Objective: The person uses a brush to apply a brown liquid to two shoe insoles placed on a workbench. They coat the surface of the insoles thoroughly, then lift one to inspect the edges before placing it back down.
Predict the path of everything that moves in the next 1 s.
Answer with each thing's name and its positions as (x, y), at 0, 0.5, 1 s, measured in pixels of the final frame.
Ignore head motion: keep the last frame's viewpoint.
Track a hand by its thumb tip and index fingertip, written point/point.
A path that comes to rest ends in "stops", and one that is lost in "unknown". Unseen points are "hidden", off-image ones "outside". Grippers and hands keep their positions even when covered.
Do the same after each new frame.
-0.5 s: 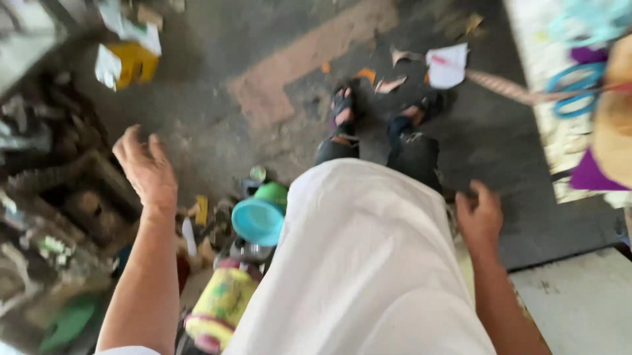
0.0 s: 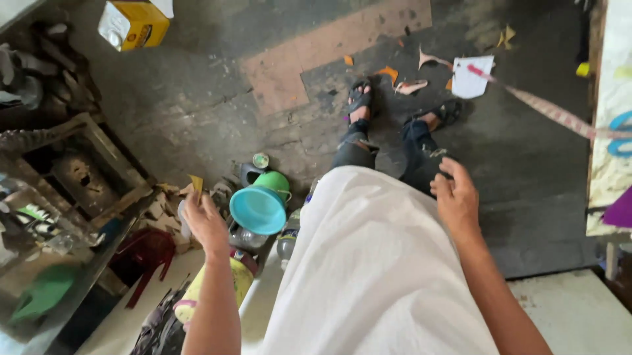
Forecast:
left hand: (207, 193)/(199, 189) (253, 41)/(256, 55) outside
right hand: (443, 174)/(447, 158) (482, 207)/(489, 200) (457, 155)/(454, 154)

